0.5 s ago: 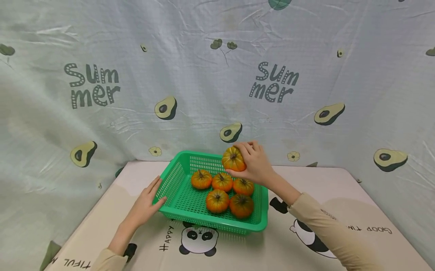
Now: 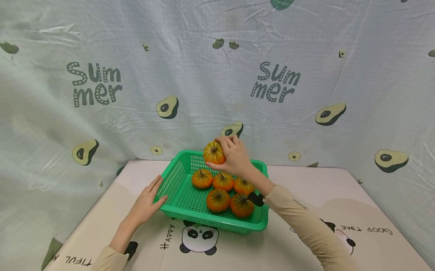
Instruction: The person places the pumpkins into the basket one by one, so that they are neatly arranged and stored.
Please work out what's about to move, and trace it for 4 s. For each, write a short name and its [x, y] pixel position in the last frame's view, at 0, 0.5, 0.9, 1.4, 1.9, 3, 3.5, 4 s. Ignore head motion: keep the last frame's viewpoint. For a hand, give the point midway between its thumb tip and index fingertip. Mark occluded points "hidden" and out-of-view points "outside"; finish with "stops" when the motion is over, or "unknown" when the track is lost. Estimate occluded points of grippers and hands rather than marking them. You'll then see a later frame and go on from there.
small orange pumpkin: [215, 154] [204, 160] [197, 169] [195, 179] [194, 191] [195, 194] stops
right hand: [206, 152] [197, 158] [190, 166] [185, 179] [185, 191] [186, 192] [186, 191] [186, 185]

